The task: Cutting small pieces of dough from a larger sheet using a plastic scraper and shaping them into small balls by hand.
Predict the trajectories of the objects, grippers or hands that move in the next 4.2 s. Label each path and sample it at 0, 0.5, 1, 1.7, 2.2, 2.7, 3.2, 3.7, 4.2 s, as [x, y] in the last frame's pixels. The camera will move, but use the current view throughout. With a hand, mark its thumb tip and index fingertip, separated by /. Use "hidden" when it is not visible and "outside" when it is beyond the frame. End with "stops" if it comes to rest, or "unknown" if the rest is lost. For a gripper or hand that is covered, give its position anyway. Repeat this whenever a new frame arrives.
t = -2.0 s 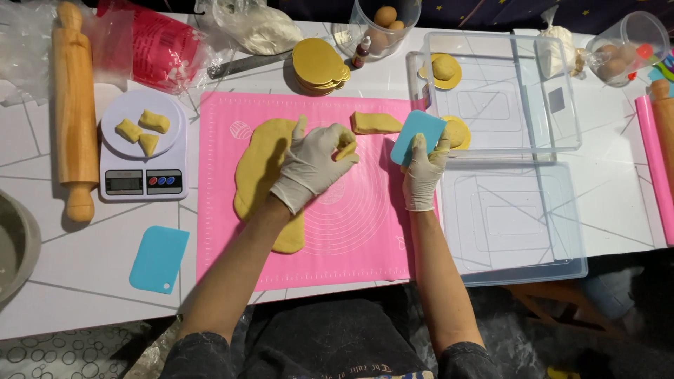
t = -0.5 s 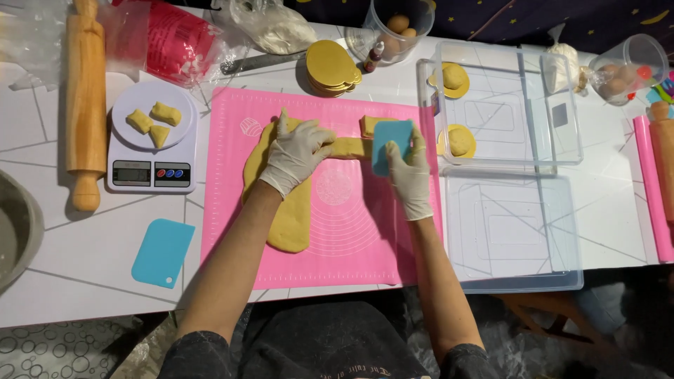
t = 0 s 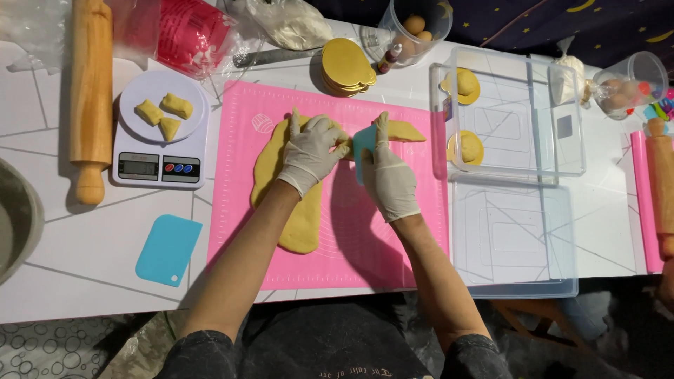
blue plastic dough scraper: [365, 154] [371, 123] [418, 141] stops
rectangular dough strip: [347, 145] [346, 142] [371, 149] stops
small dough wedge: hidden hidden [347, 146] [220, 88] [167, 109] [167, 109] [167, 109] [182, 105] [347, 143]
left hand: [349, 148]/[344, 142] [350, 152]/[345, 134] [355, 157]/[347, 142] [227, 85]/[222, 80] [286, 93]/[285, 85] [357, 159]/[352, 129] [330, 128]/[329, 113] [184, 120]/[173, 114] [349, 148]/[352, 126]
right hand: [364, 154]/[384, 115] [364, 123]/[393, 91] [422, 135]/[438, 125] stops

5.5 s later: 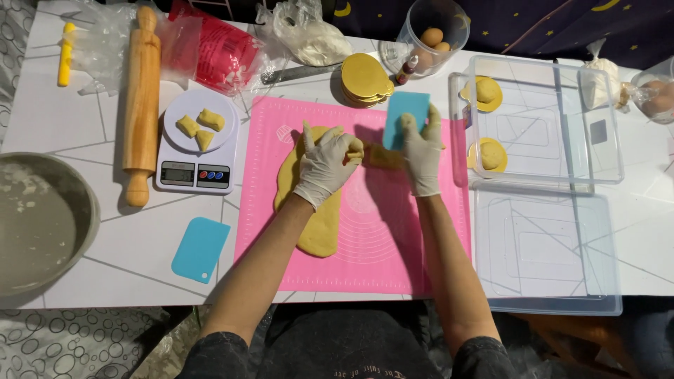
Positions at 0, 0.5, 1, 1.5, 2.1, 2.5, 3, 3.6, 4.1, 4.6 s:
blue plastic dough scraper: [405, 120] [435, 139] [436, 139] [435, 140] [435, 141] [432, 141] [377, 157] [365, 141] [423, 136] [416, 138]
small dough wedge: [355, 155] [276, 136] [187, 114] stops
tiny dough scrap: hidden [364, 145] [364, 145] [364, 145] [368, 147] [366, 157] [355, 161] [354, 156] [362, 155] [362, 155]
left hand: [359, 161]/[357, 150] [213, 113]/[212, 114] [363, 154]/[359, 125] [363, 159]/[357, 134] [371, 153]/[369, 142] [375, 157]/[366, 152] [362, 168]/[359, 161] [355, 169]/[354, 159] [344, 149]/[339, 143] [239, 103]/[230, 82]
right hand: [403, 115]/[423, 102] [442, 135]/[456, 128] [442, 135]/[455, 128] [441, 135]/[454, 129] [440, 135]/[453, 127] [438, 137]/[450, 129] [374, 161]/[389, 132] [364, 145]/[378, 112] [429, 129]/[442, 119] [421, 134]/[435, 118]

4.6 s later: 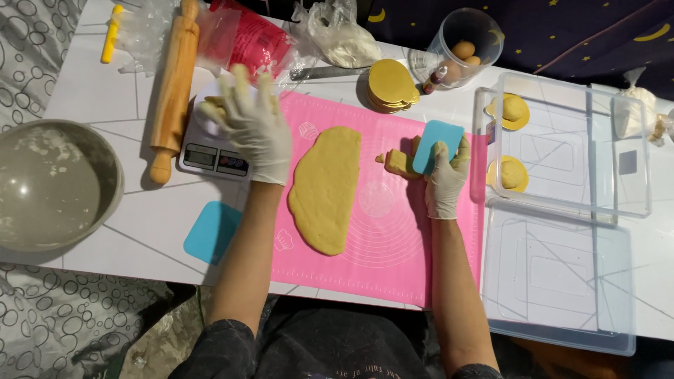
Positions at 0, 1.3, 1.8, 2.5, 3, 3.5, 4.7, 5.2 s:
tiny dough scrap: [380, 159] [336, 128] [364, 145] [330, 129] [276, 106] [222, 83] hidden hidden
clump of yellow dough pieces: [228, 114] [228, 114] [228, 114] [228, 114] [228, 114] [228, 114] [241, 107] [239, 100]
left hand: [268, 95]/[261, 74] [341, 127]/[336, 118] [372, 145]/[364, 138] [344, 124]/[340, 119] [232, 91]/[220, 77] [371, 158]/[367, 143] [264, 100]/[231, 76] [260, 99]/[241, 105]

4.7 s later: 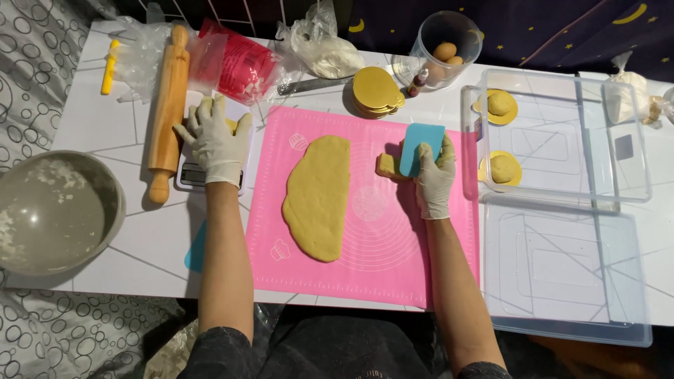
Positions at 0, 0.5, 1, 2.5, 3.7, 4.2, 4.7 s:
clump of yellow dough pieces: [231, 124] [229, 117] [221, 130] [225, 126] [373, 155] [381, 159] [377, 174]
left hand: [252, 116]/[219, 95] [248, 115]/[230, 122] [230, 150]/[213, 110] [231, 133]/[234, 120] [379, 157]/[374, 140] [381, 166]/[383, 147] [387, 190]/[389, 152]
right hand: [426, 142]/[437, 131] [425, 142]/[437, 132] [424, 143]/[438, 131] [415, 150]/[432, 128] [365, 174]/[380, 144] [377, 166]/[382, 150] [379, 153]/[374, 162]

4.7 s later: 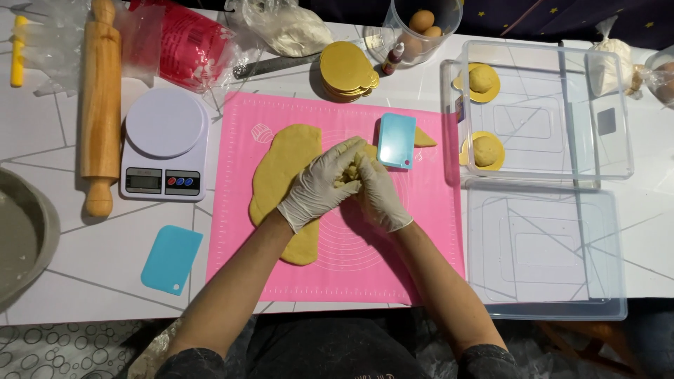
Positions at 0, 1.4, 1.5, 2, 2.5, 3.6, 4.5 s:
clump of yellow dough pieces: [351, 171] [346, 155] [348, 158] [354, 160] [362, 159] [341, 159] [353, 154]
left hand: [363, 187]/[364, 144] [355, 161]/[349, 149] [359, 159]/[356, 151] [359, 167]/[345, 125] [348, 187]/[359, 144] [349, 167]/[344, 136] [353, 168]/[351, 140]
right hand: [352, 146]/[348, 156] [346, 172]/[353, 131] [352, 173]/[345, 142] [340, 163]/[335, 165] [340, 164]/[344, 164] [332, 166]/[327, 167] [347, 155]/[343, 145]

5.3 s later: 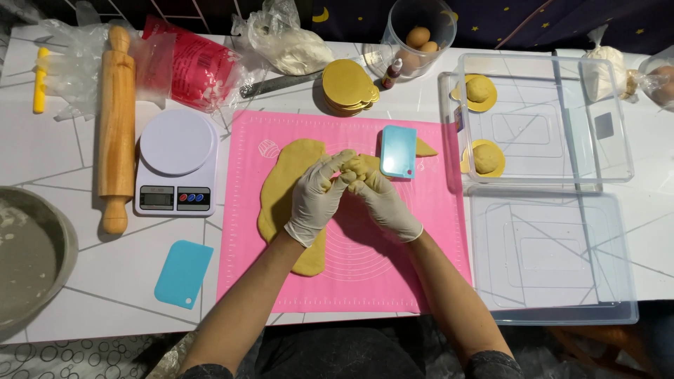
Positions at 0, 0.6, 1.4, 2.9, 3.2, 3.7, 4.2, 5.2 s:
left hand: [352, 170]/[350, 153] [365, 184]/[366, 171] [368, 184]/[365, 155] [369, 182]/[363, 169] [359, 172]/[350, 163] [360, 179]/[349, 174] [365, 178]/[360, 153] [352, 164]/[356, 152]
right hand: [346, 182]/[345, 171] [348, 182]/[349, 182] [347, 189]/[349, 174] [375, 161]/[358, 154] [354, 183]/[356, 156] [354, 183]/[347, 183] [348, 183]/[343, 174] [347, 174]/[351, 155]

